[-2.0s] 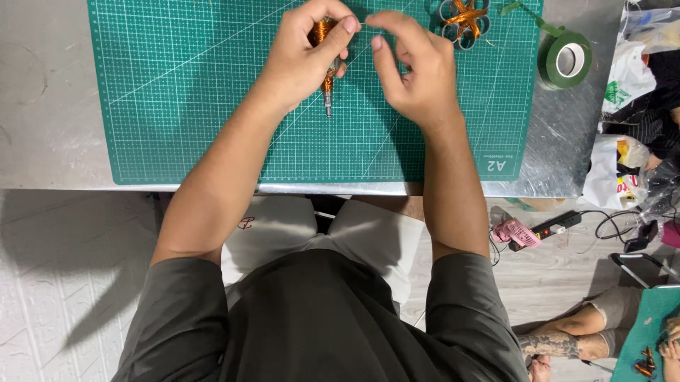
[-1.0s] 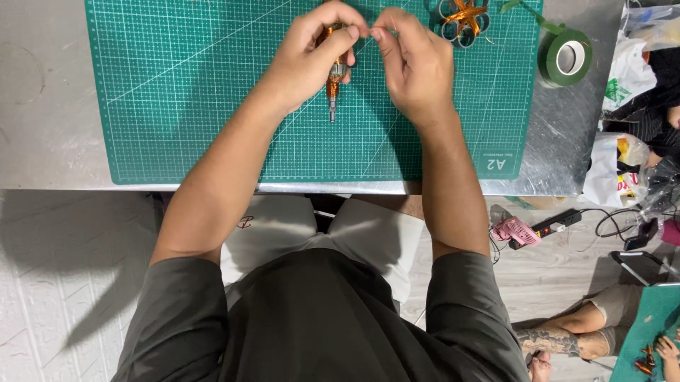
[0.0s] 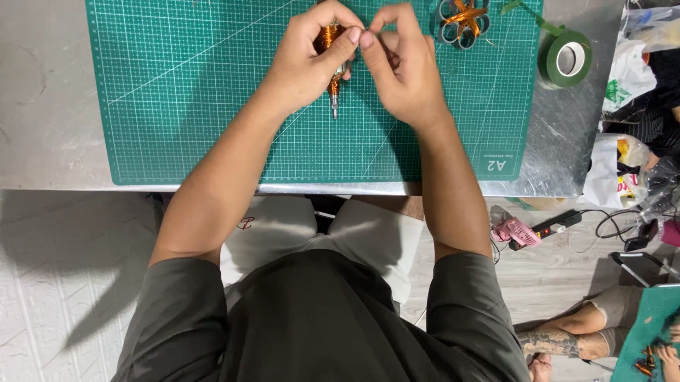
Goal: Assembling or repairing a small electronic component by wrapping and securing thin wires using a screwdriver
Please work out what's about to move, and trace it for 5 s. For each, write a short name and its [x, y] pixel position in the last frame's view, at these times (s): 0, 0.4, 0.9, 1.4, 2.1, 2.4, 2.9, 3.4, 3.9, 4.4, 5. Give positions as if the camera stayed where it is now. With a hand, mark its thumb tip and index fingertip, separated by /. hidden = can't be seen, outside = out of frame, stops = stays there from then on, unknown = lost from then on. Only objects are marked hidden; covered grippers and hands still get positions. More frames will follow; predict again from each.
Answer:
left hand: [365, 35]/[363, 37] [363, 30]/[364, 33] [355, 25]/[350, 27] [354, 29]/[348, 29] [354, 37]/[350, 47] [356, 37]/[351, 44] [355, 30]/[351, 36] [357, 27]/[352, 35] [361, 31]/[357, 38] stops
right hand: [362, 36]/[374, 38] [367, 31]/[373, 34] [366, 32]/[370, 29] [376, 34]/[363, 36] [376, 35]/[370, 33] [375, 31]/[374, 29] [377, 28]/[375, 14] [386, 23]/[369, 12] [365, 40]/[371, 29] [375, 27]/[368, 36] [378, 30]/[369, 32]

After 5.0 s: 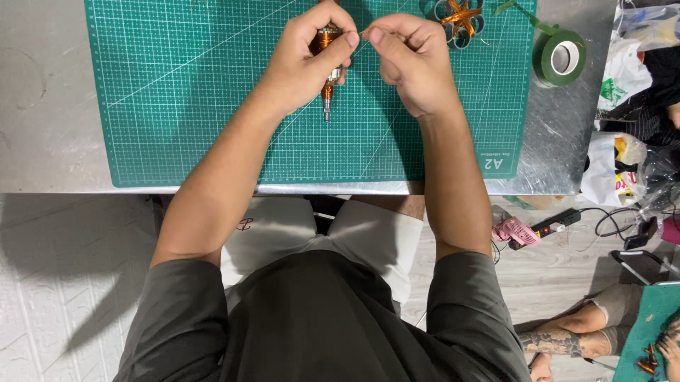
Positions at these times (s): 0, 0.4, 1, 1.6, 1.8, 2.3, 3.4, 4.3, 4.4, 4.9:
copper-wound motor armature: [329, 62] [329, 61] [325, 54] [323, 49] [323, 49] [322, 49] [323, 48] [326, 52] stops
right hand: [373, 31]/[365, 34] [374, 33]/[364, 29] [362, 42]/[359, 31] [374, 34]/[365, 37] [381, 27]/[368, 33] [369, 35]/[359, 30] [364, 31]/[365, 26] [373, 33]/[373, 41] [373, 33]/[371, 39] [365, 36]/[362, 37]

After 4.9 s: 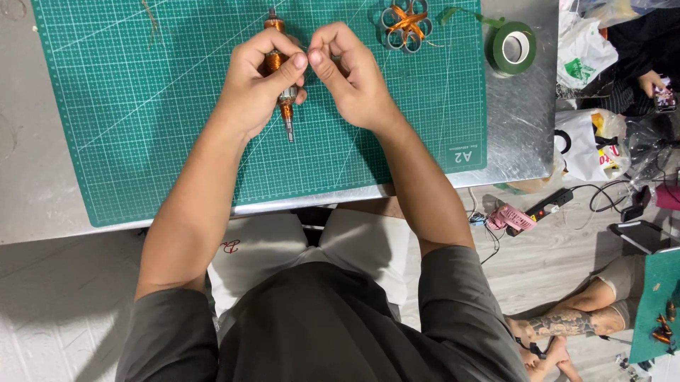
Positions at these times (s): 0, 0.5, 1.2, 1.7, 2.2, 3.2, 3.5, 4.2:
left hand: [309, 61]/[300, 66] [302, 55]/[294, 61] [310, 60]/[301, 66] [316, 60]/[309, 66] [310, 57]/[307, 61] [309, 58]/[307, 60] [310, 55]/[307, 59] [308, 50]/[309, 51]
right hand: [311, 56]/[310, 57] [317, 42]/[318, 45] [308, 54]/[310, 52] [314, 51]/[314, 53] [315, 50]/[318, 60] [341, 41]/[328, 56] [313, 54]/[308, 49] [315, 49]/[315, 55]

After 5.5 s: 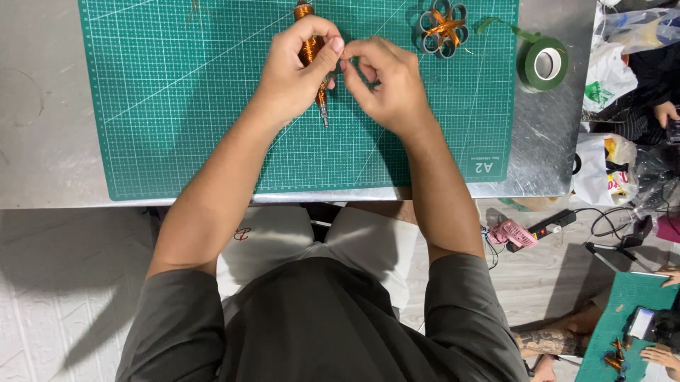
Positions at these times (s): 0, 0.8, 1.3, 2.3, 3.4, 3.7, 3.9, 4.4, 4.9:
left hand: [344, 43]/[340, 47] [348, 50]/[344, 55] [345, 46]/[342, 50] [346, 47]/[343, 53] [343, 44]/[341, 49] [345, 46]/[343, 51] [348, 49]/[343, 54] [326, 39]/[336, 48] [339, 52]/[342, 60]
right hand: [347, 63]/[342, 55] [355, 43]/[362, 42] [347, 55]/[349, 48] [350, 56]/[349, 51] [348, 61]/[348, 53] [352, 53]/[351, 49] [355, 46]/[355, 49] [361, 45]/[359, 51] [362, 43]/[360, 47]

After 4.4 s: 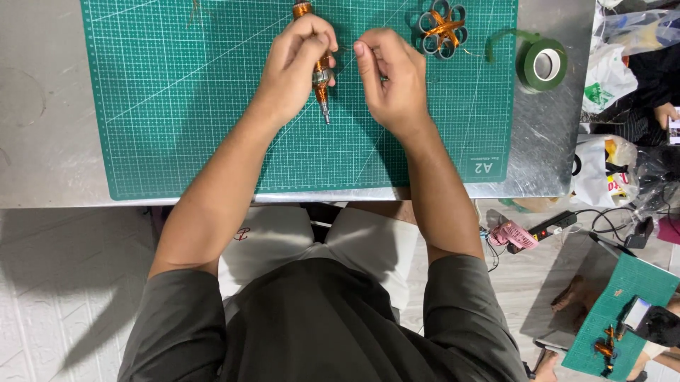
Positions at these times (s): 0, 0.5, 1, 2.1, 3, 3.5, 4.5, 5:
left hand: [326, 39]/[336, 49] [339, 53]/[342, 61] [355, 61]/[340, 60] [343, 55]/[348, 53] [346, 55]/[348, 49] [345, 53]/[348, 61] [336, 49]/[344, 48] [340, 43]/[346, 49]

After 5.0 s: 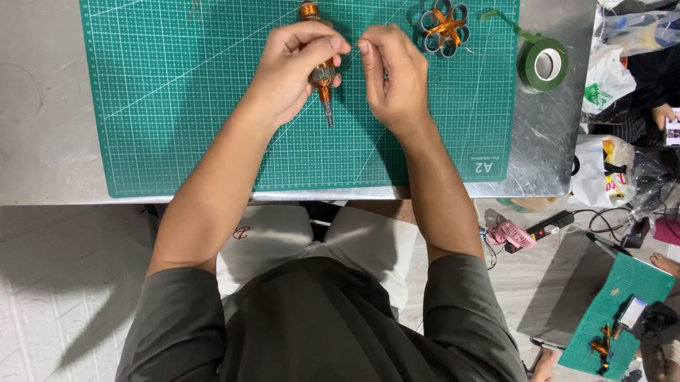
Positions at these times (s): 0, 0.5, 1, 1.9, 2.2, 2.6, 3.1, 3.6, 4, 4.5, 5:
left hand: [342, 42]/[348, 47] [361, 64]/[348, 59] [355, 53]/[342, 70] [354, 49]/[334, 54] [329, 31]/[339, 26] [336, 35]/[335, 18] [353, 52]/[354, 51] [358, 62]/[347, 57] [352, 46]/[339, 44] [347, 50]/[341, 43] [345, 58]/[341, 55]

